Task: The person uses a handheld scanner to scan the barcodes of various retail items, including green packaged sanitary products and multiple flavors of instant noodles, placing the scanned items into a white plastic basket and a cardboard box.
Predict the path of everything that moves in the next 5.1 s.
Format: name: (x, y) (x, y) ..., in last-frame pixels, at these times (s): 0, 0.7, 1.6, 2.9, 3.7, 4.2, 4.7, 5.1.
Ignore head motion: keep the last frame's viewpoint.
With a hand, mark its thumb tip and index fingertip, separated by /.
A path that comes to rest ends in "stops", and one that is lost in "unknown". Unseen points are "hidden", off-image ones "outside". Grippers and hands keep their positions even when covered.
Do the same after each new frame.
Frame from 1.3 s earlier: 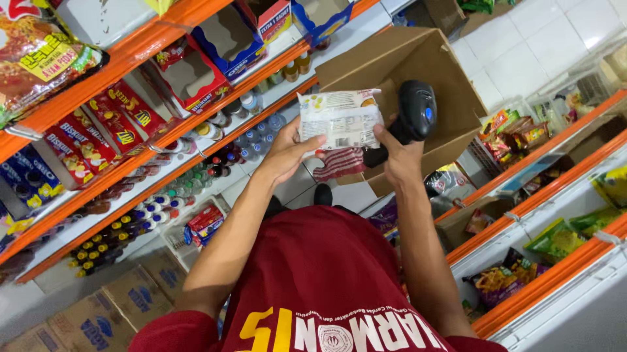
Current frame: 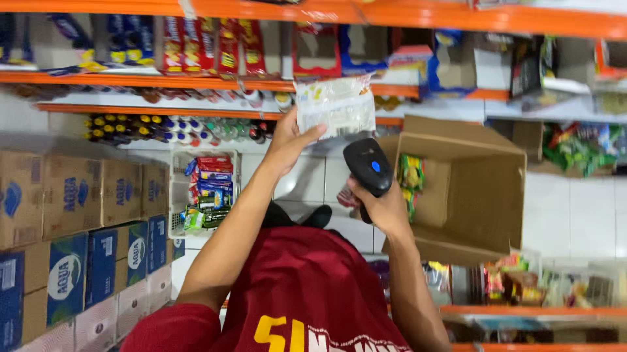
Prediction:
black handheld barcode scanner: (368, 168) (206, 96) outside outside outside outside outside outside
white and red Indomie instant noodle packet: (335, 108) (155, 121) outside outside outside outside outside outside
left hand: (324, 128)/(318, 102) (172, 145)/(128, 130) outside outside outside outside outside outside
right hand: (352, 185)/(357, 174) (179, 121)/(190, 111) outside outside outside outside outside outside

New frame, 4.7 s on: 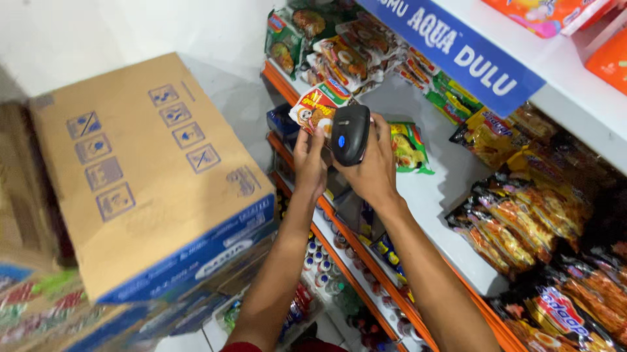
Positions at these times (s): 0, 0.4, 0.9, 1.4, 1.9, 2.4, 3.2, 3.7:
black handheld barcode scanner: (350, 135) (363, 50) (359, 44) (346, 64) (383, 220) outside outside outside
white and red Indomie instant noodle packet: (321, 109) (332, 42) (338, 25) (344, 24) hidden hidden hidden hidden
left hand: (318, 130)/(320, 118) (336, 99)/(319, 74) (344, 102)/(332, 78) (340, 102)/(328, 81) (352, 202)/(357, 195) outside outside outside
right hand: (333, 157)/(358, 117) (346, 75)/(372, 41) (351, 64)/(382, 28) (348, 88)/(366, 48) (368, 235)/(380, 218) outside outside outside

